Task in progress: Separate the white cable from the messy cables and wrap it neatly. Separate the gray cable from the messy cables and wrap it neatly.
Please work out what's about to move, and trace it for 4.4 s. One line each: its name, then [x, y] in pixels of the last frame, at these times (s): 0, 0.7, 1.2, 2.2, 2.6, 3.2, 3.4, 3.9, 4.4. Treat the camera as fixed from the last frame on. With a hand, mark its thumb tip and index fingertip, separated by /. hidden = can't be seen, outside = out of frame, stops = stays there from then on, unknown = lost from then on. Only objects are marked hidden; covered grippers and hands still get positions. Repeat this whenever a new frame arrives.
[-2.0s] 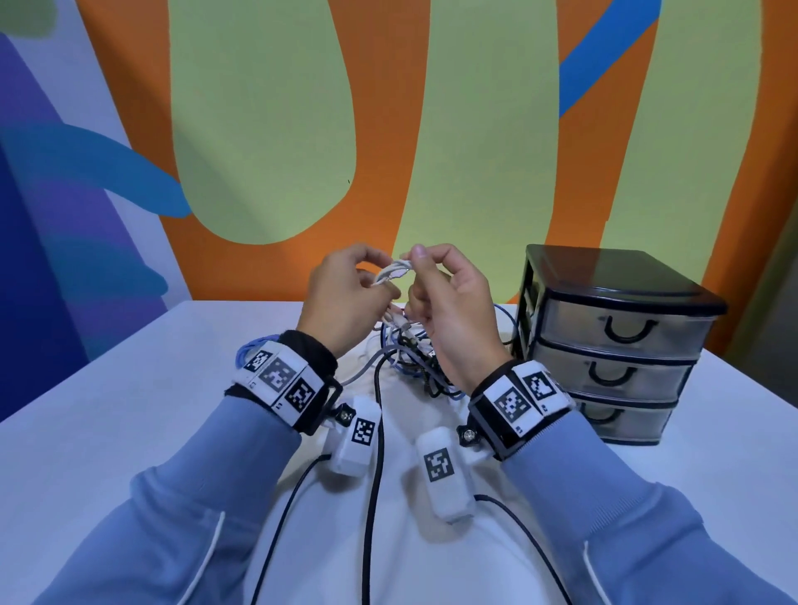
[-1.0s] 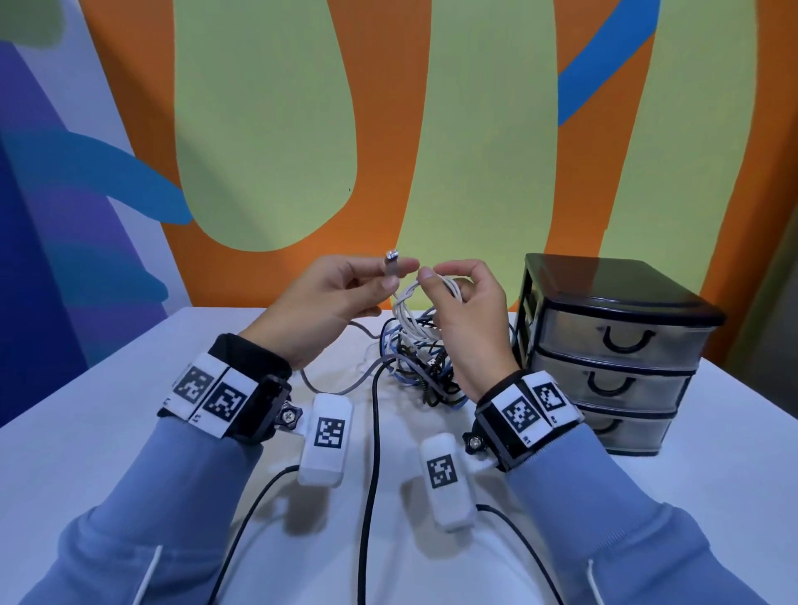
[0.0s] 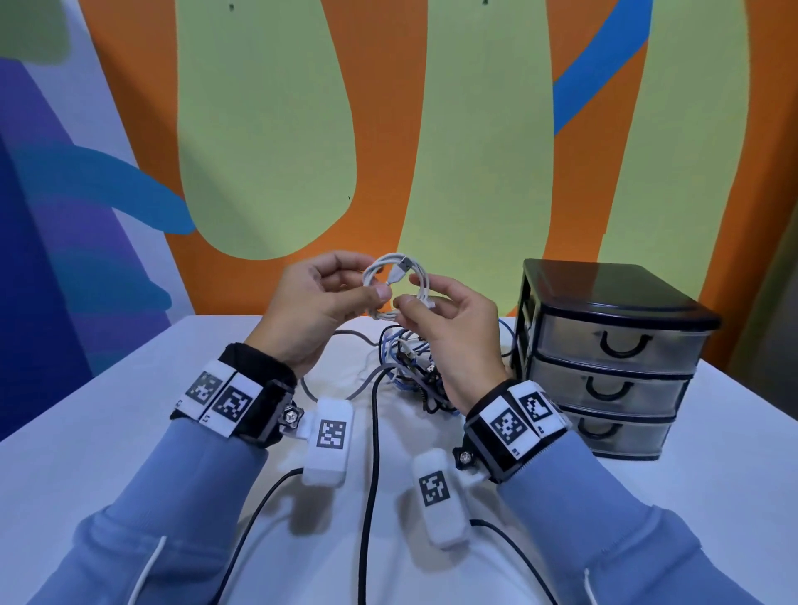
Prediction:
white cable: [395, 282] [367, 300] [384, 290] hidden hidden hidden hidden hidden hidden
gray network cable: [362, 385] [362, 385] [362, 385] [392, 255] [365, 245] [364, 239] [384, 239] [348, 323] [352, 322]
left hand: [389, 294]/[375, 270] [365, 316]/[354, 307] [369, 288]/[365, 272] [348, 225]/[350, 266] [328, 216]/[347, 249] [332, 234]/[299, 240] [371, 243]/[379, 247] [348, 251]/[360, 297] [361, 317]/[352, 297]
right hand: [404, 299]/[411, 281] [384, 303]/[374, 283] [401, 307]/[402, 284] [419, 294]/[418, 307] [386, 325]/[395, 338] [409, 292]/[406, 297] [406, 287]/[404, 293] [416, 318]/[406, 319] [408, 354]/[388, 328]

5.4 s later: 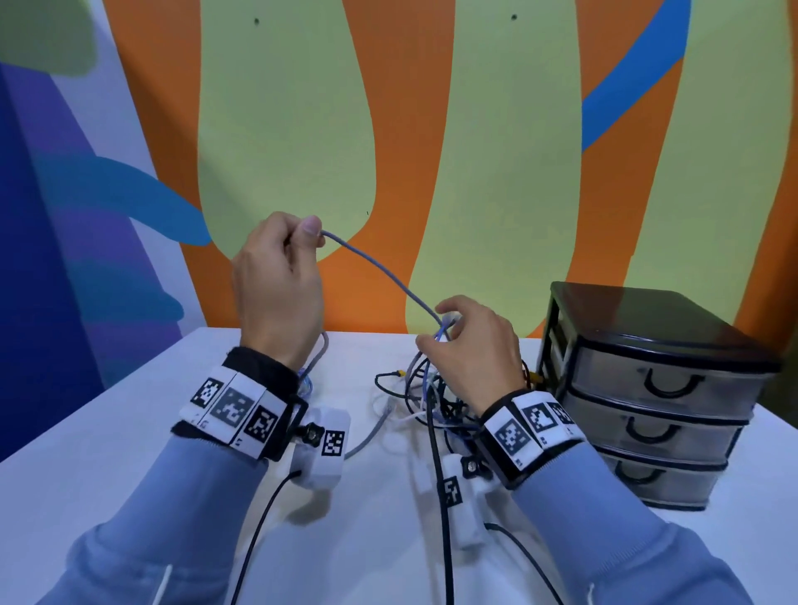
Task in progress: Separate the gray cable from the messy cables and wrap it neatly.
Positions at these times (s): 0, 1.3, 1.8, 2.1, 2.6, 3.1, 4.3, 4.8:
gray network cable: [378, 266] [406, 333] [396, 278] [428, 286] [395, 278] [420, 325] [395, 350] [386, 313]
tangled bunch of cables: [430, 387] [430, 384] [384, 379] [394, 384] [440, 377] [424, 396] [406, 395] [395, 388]
left hand: [300, 216]/[316, 241] [418, 323]/[402, 335] [375, 254]/[371, 273] [395, 258]/[396, 271] [353, 250]/[355, 276] [416, 318]/[397, 336] [401, 338]/[383, 347] [373, 283]/[368, 294]
right hand: [423, 337]/[438, 313] [421, 340]/[415, 309] [395, 349]/[424, 368] [407, 355]/[400, 343] [439, 306]/[431, 297] [426, 329]/[428, 315] [407, 376]/[406, 386] [397, 394]/[401, 382]

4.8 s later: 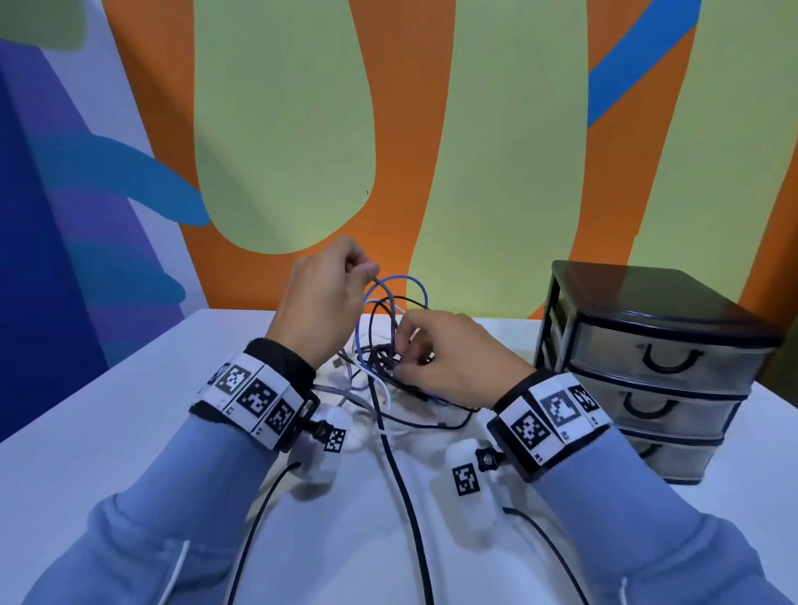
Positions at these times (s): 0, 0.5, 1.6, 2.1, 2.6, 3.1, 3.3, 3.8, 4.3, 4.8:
gray network cable: [385, 291] [384, 295] [362, 228] [361, 258] [395, 238] [397, 265] [392, 222] [460, 270] [371, 294] [420, 266]
tangled bunch of cables: [393, 362] [413, 347] [426, 367] [440, 375] stops
left hand: [372, 260]/[367, 272] [366, 279]/[392, 279] [331, 215]/[336, 227] [330, 240]/[350, 243] [368, 259]/[362, 257] [402, 273]/[405, 263] [354, 232]/[368, 223] [403, 292]/[393, 309] [424, 319]/[392, 320] [406, 266]/[404, 294]
right hand: [397, 372]/[400, 360] [440, 333]/[417, 346] [417, 372]/[431, 382] [510, 260]/[479, 229] [448, 226]/[442, 268] [427, 249]/[456, 297] [452, 228]/[414, 260] [458, 219]/[412, 224] [416, 255]/[386, 258] [443, 230]/[396, 229]

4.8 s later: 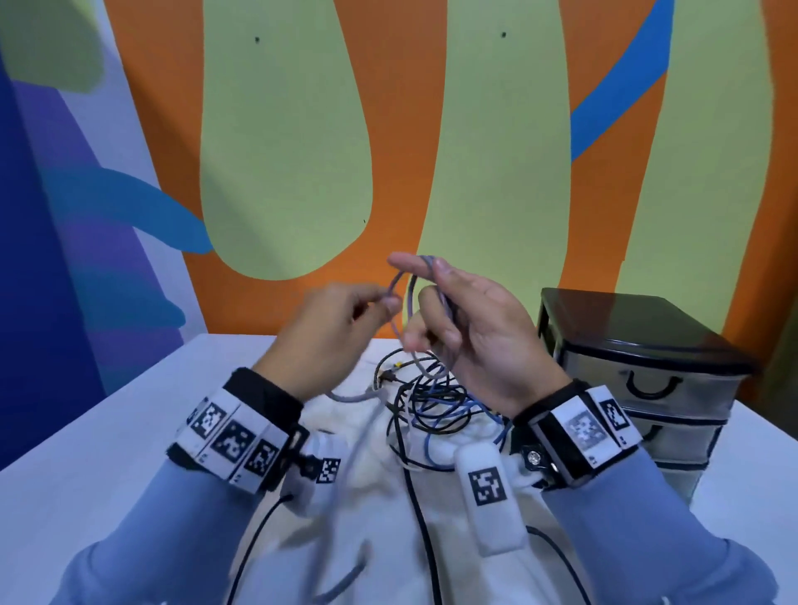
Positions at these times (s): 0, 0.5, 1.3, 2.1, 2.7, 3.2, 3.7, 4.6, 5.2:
gray network cable: [414, 297] [404, 338] [440, 276] [388, 295] [412, 334] [425, 325] [413, 335] [432, 331] [425, 334]
left hand: [400, 296]/[399, 323] [380, 372]/[382, 370] [349, 293]/[357, 292] [381, 298]/[415, 312] [401, 282]/[394, 271] [427, 318]/[423, 288] [422, 317]/[412, 284] [406, 283]/[375, 329] [391, 296]/[386, 292]
right hand: [435, 265]/[391, 263] [415, 282]/[401, 313] [464, 258]/[469, 288] [412, 288]/[383, 311] [420, 286]/[453, 320] [443, 272]/[460, 315] [424, 277]/[414, 286] [430, 283]/[434, 286] [421, 296]/[423, 300]

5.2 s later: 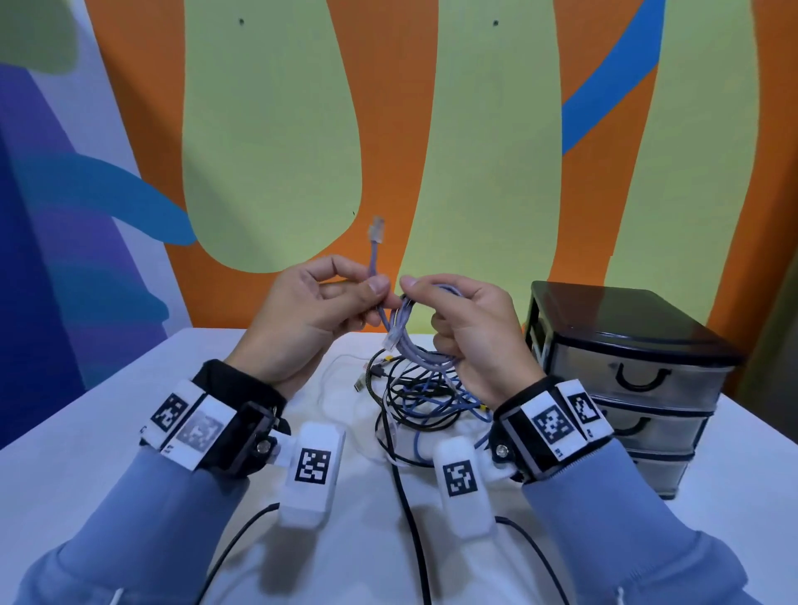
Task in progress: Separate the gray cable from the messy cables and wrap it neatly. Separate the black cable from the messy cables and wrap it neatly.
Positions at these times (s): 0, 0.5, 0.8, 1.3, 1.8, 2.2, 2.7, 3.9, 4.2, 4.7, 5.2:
gray network cable: [415, 327] [420, 332] [390, 301] [397, 315] [388, 326] [398, 319] [391, 323] [383, 340] [387, 333] [258, 324] [241, 353]
thin black cable: hidden hidden hidden hidden hidden hidden hidden hidden hidden [386, 365] [399, 350]
left hand: [381, 287]/[375, 283] [406, 332]/[399, 275] [371, 282]/[376, 260] [397, 310]/[386, 288] [395, 313]/[383, 309] [388, 311]/[378, 323] [394, 311]/[402, 304] [389, 306]/[388, 293] [379, 311]/[376, 299] [245, 312]/[233, 315] [236, 341]/[210, 341]
right hand: [411, 288]/[413, 292] [440, 259]/[420, 278] [422, 263]/[399, 289] [426, 265]/[414, 296] [397, 290]/[421, 300] [388, 297]/[417, 297] [400, 311]/[420, 289] [387, 299]/[387, 295] [395, 296]/[395, 291] [387, 385]/[396, 379] [410, 340]/[401, 348]

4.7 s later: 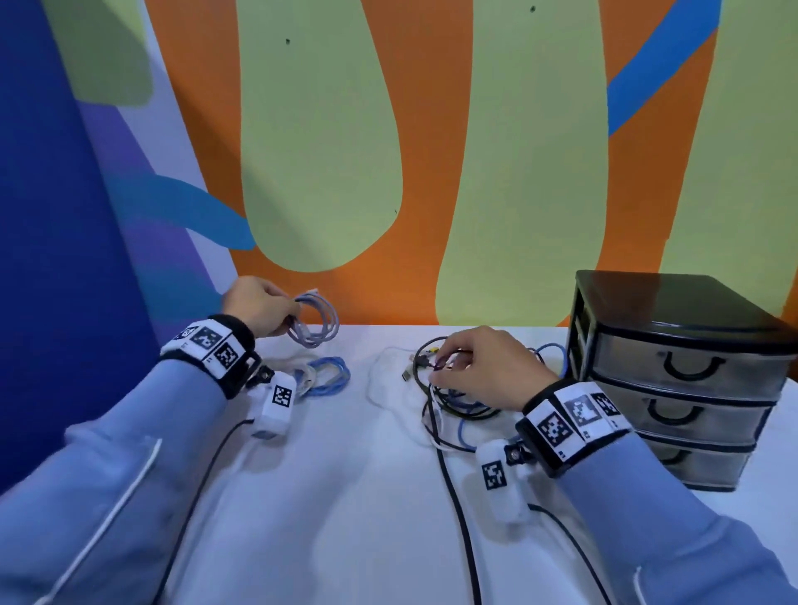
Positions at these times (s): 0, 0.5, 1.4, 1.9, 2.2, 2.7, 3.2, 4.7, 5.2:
gray network cable: [313, 319] [301, 344] stops
thin black cable: [430, 355] [442, 341] [428, 254] [431, 257] [447, 246] [371, 266] [444, 277] [437, 308] [438, 284]
tangled bunch of cables: [461, 394] [461, 394] [461, 394] [461, 394] [461, 394] [440, 392] [456, 375] [471, 371] [448, 351]
left hand: [300, 308]/[290, 311] [294, 335]/[271, 335] [373, 225]/[382, 246] [417, 290]/[433, 230] [452, 286]/[432, 236] [333, 263]/[338, 263] [424, 292]/[431, 290] [427, 301]/[455, 268] [425, 268]/[423, 281]
right hand: [431, 374]/[440, 368] [452, 332]/[444, 339] [474, 296]/[475, 308] [464, 270]/[457, 282] [474, 262]/[457, 273] [447, 447]/[454, 431] [472, 277]/[471, 285] [442, 320]/[479, 350] [447, 303]/[437, 305]

